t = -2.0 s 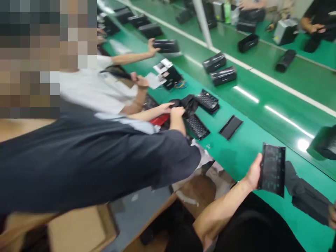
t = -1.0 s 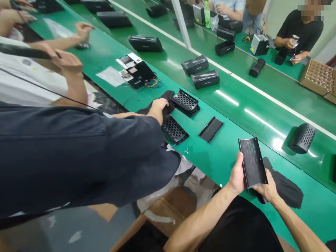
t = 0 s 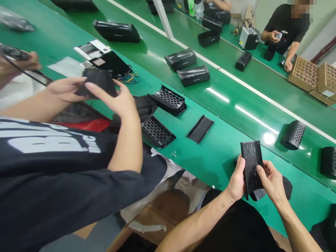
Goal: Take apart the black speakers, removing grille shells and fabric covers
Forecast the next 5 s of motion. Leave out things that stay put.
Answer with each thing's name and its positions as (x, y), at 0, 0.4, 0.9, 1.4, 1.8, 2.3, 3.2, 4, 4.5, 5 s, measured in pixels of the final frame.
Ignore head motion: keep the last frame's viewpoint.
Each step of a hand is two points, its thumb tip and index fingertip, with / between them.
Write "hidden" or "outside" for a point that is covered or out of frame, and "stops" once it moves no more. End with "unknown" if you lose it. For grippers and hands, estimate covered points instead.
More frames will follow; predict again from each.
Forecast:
black curved grille shell with fabric: (253, 167) (252, 167) (248, 166) (243, 163) (255, 161) (266, 164) (270, 150) (287, 172) (287, 176) (281, 175)
black speaker body: (262, 191) (262, 191) (262, 191) (265, 174) (300, 179) (289, 166) (286, 147) (315, 169) (314, 174) (302, 172)
left hand: (242, 158)/(253, 154) (243, 157)/(253, 154) (233, 150)/(256, 157) (227, 148)/(251, 155) (242, 146)/(265, 154) (264, 147)/(293, 150) (269, 138)/(290, 140) (273, 156)/(280, 124) (271, 158)/(271, 133) (274, 162)/(266, 138)
right hand: (257, 166)/(256, 166) (258, 163)/(257, 167) (270, 167)/(268, 165) (265, 177)/(268, 166) (294, 183)/(298, 164) (280, 171)/(296, 149) (279, 169)/(296, 146) (301, 191)/(303, 164) (309, 191)/(312, 171) (287, 187)/(295, 155)

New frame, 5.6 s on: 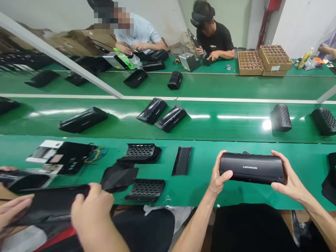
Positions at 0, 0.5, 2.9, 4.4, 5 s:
black curved grille shell with fabric: (182, 161) (182, 161) (187, 173) (231, 173) (235, 170)
black speaker body: (171, 118) (171, 118) hidden (269, 152) (258, 151)
left hand: (229, 171)/(225, 151) (232, 164)/(229, 156) (173, 171)/(181, 172) (212, 165)/(236, 161) (221, 166)/(232, 159)
right hand: (271, 182)/(273, 153) (266, 167)/(265, 160) unknown

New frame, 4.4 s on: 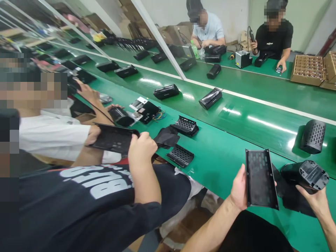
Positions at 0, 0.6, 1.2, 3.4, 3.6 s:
black curved grille shell with fabric: (261, 178) (262, 175) (261, 174) (253, 166) (260, 164)
black speaker body: (304, 176) (298, 171) (298, 171) hidden (309, 185)
left hand: (245, 162)/(270, 169) (252, 166)/(264, 165) (251, 164)/(268, 164) (239, 154)/(265, 158) (247, 152)/(274, 157)
right hand: (296, 182)/(307, 177) (264, 177)/(267, 167) (264, 176)/(265, 169) unknown

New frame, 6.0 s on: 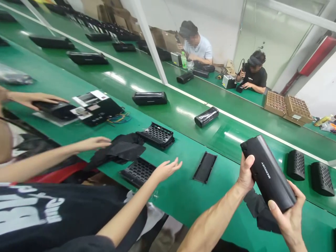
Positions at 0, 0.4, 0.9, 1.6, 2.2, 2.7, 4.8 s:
black curved grille shell with fabric: (261, 178) (259, 184) (255, 207) (249, 212) (252, 207) (247, 198) hidden
black speaker body: (268, 173) (263, 176) (257, 194) (250, 207) (253, 203) (245, 201) hidden
black curved grille shell with fabric: (205, 167) (205, 167) (205, 167) (205, 167) (205, 167) (205, 167) (230, 184)
right hand: (270, 199)/(290, 182) (275, 187)/(288, 169) (277, 217)/(281, 187) (264, 207)/(261, 213) (264, 203)/(262, 208) (261, 195)/(256, 200) unknown

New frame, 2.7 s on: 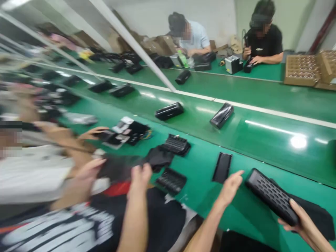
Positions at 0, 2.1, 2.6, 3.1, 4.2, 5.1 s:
black curved grille shell with fabric: (222, 167) (244, 195) (268, 212) (263, 207) (268, 201) (280, 188)
black speaker body: (222, 115) hidden outside outside (291, 199) (293, 171)
left hand: (241, 176)/(241, 171) (228, 182)/(251, 183) (253, 201)/(262, 191) (247, 189)/(269, 199) (254, 196)/(280, 183) (263, 182)/(289, 165)

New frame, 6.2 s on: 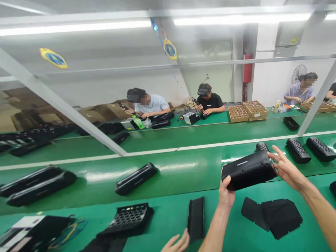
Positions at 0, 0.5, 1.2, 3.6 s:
black curved grille shell with fabric: (250, 179) (248, 187) (246, 203) (259, 216)
black speaker body: (248, 171) (248, 179) (246, 193) (260, 207)
left hand: (229, 175)/(229, 166) (246, 195)/(230, 163) (233, 195)/(226, 181) unknown
right hand: (270, 163)/(267, 150) (265, 190)/(250, 165) (259, 192)/(258, 180) (273, 211)/(271, 197)

